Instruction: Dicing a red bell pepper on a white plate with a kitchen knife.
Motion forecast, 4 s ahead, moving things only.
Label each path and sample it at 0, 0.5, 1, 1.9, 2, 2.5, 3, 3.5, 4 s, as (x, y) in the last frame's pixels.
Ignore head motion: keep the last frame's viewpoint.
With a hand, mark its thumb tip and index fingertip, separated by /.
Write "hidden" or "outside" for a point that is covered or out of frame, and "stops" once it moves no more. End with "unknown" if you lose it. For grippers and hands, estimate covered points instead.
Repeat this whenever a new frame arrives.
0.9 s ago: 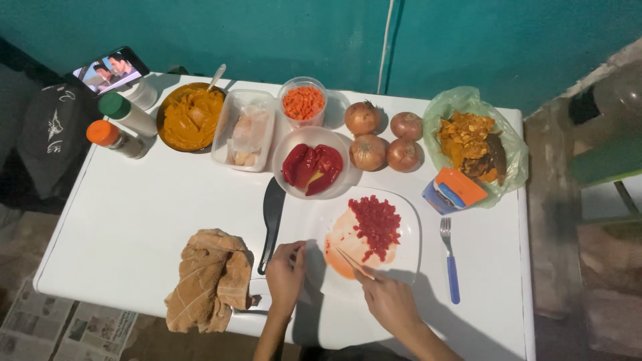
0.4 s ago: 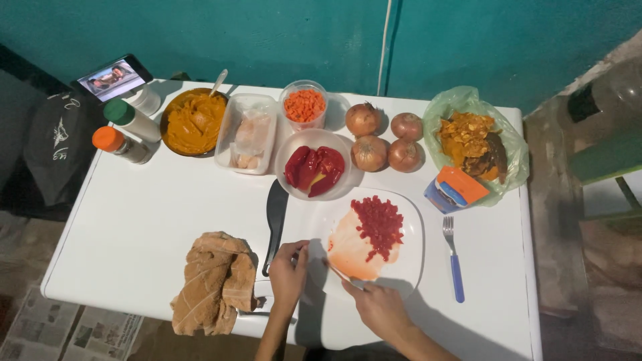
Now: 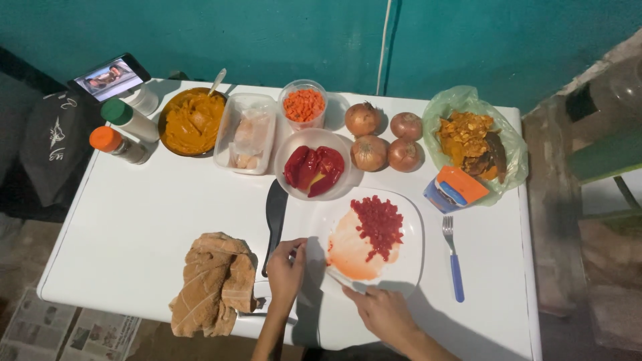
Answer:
kitchen knife with blue handle: (348, 285) (349, 278) (342, 306) (340, 312) (346, 290) (339, 309) (342, 297) (383, 270) (381, 230)
left hand: (303, 245)/(303, 240) (303, 244)/(304, 240) (301, 243)/(303, 239) (292, 246)/(293, 240) (290, 247)/(291, 241) (284, 254)/(285, 247) (271, 262)/(271, 254) (309, 231)/(308, 222) (319, 214)/(317, 206)
right hand: (362, 306)/(346, 291) (361, 300)/(347, 284) (363, 323)/(343, 307) (355, 336)/(332, 322) (360, 320)/(343, 301) (357, 337)/(336, 320) (351, 315)/(343, 289) (394, 283)/(391, 269) (384, 240)/(389, 241)

